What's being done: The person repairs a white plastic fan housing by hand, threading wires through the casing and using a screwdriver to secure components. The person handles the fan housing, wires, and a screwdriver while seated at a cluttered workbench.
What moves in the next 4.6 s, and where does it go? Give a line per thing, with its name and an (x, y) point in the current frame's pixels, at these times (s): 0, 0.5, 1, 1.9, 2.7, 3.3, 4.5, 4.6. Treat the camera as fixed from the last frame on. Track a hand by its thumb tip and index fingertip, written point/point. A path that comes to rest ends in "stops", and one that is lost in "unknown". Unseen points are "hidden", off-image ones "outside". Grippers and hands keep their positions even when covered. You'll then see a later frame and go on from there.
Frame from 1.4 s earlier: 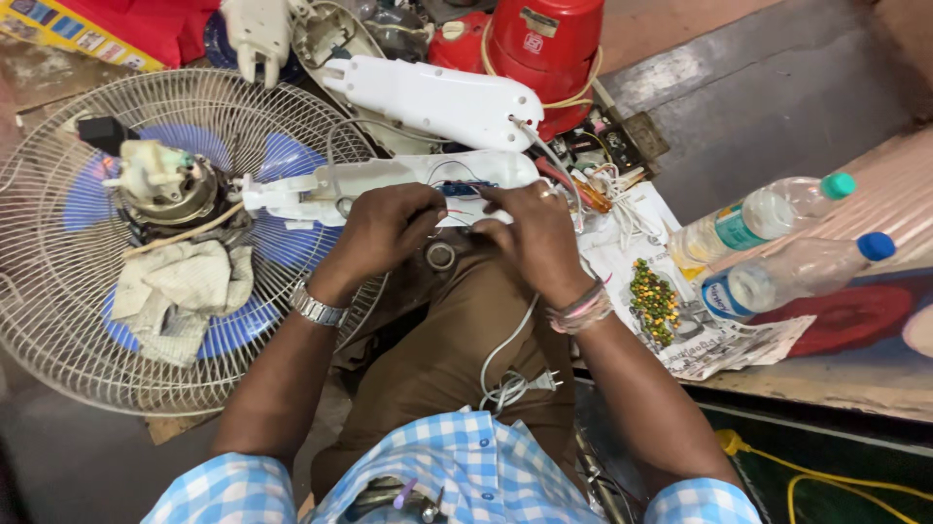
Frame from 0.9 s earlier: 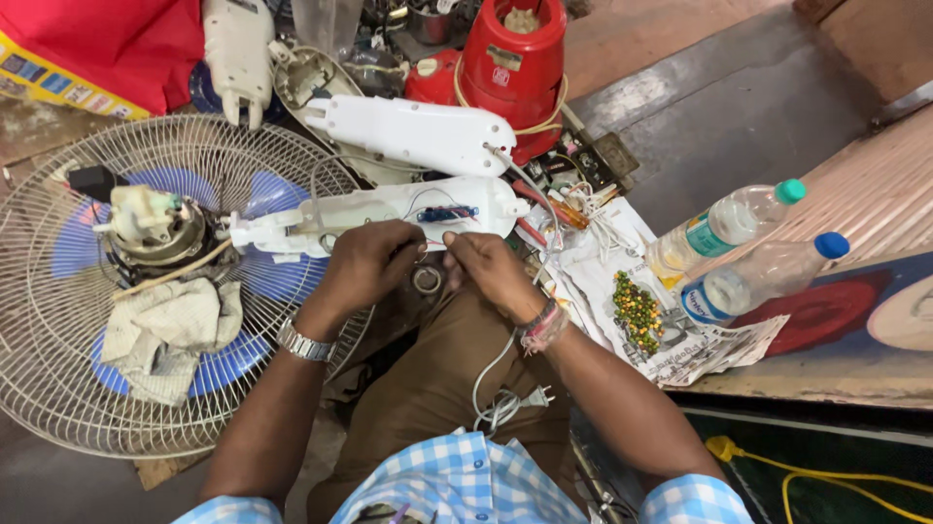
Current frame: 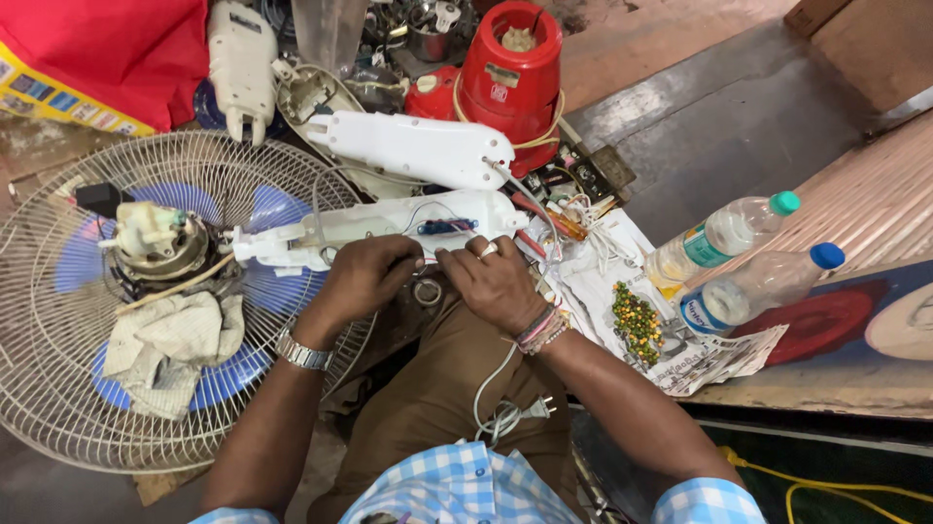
grey power cord with plug: (503, 364) (494, 373) stops
left hand: (417, 268)/(416, 258) (417, 281)/(418, 273) (426, 273)/(422, 264) (445, 284)/(444, 274) (447, 249)/(443, 209) (461, 215)/(446, 192) (448, 274)/(437, 267) (447, 289)/(440, 284)
right hand: (453, 275)/(444, 249) (446, 286)/(450, 282) (452, 279)/(447, 273) (467, 281)/(461, 271) (484, 274)/(483, 266) (476, 242)/(480, 236) (484, 252)/(487, 246) (481, 258)/(483, 250)

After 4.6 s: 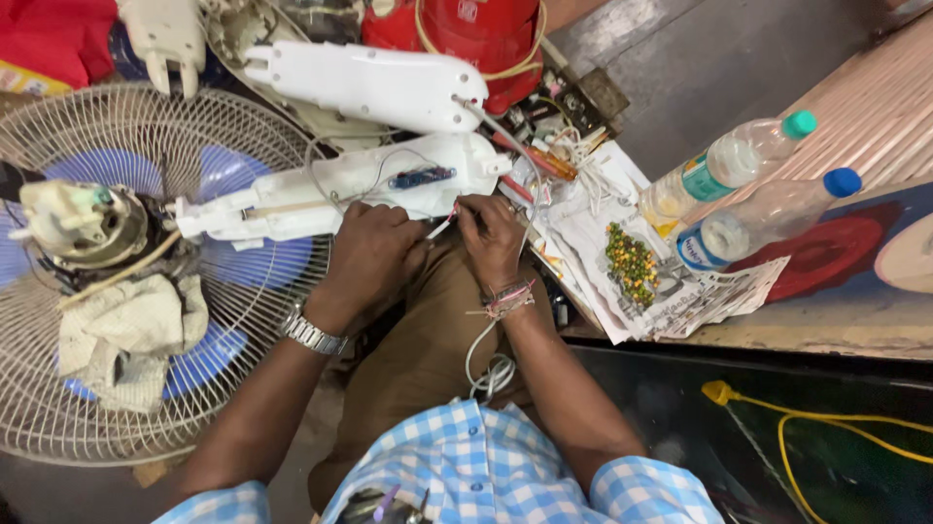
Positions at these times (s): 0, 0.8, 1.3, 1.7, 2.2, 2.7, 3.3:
left hand: (426, 245)/(418, 240) (419, 208)/(430, 191) (419, 213)/(425, 203) (435, 220)/(436, 207) (443, 215)/(436, 197) (451, 212)/(443, 200) (450, 205)/(446, 199)
right hand: (461, 207)/(462, 199) (439, 234)/(441, 223) (438, 237)/(440, 227) (442, 237)/(445, 226) (447, 231)/(450, 223) stops

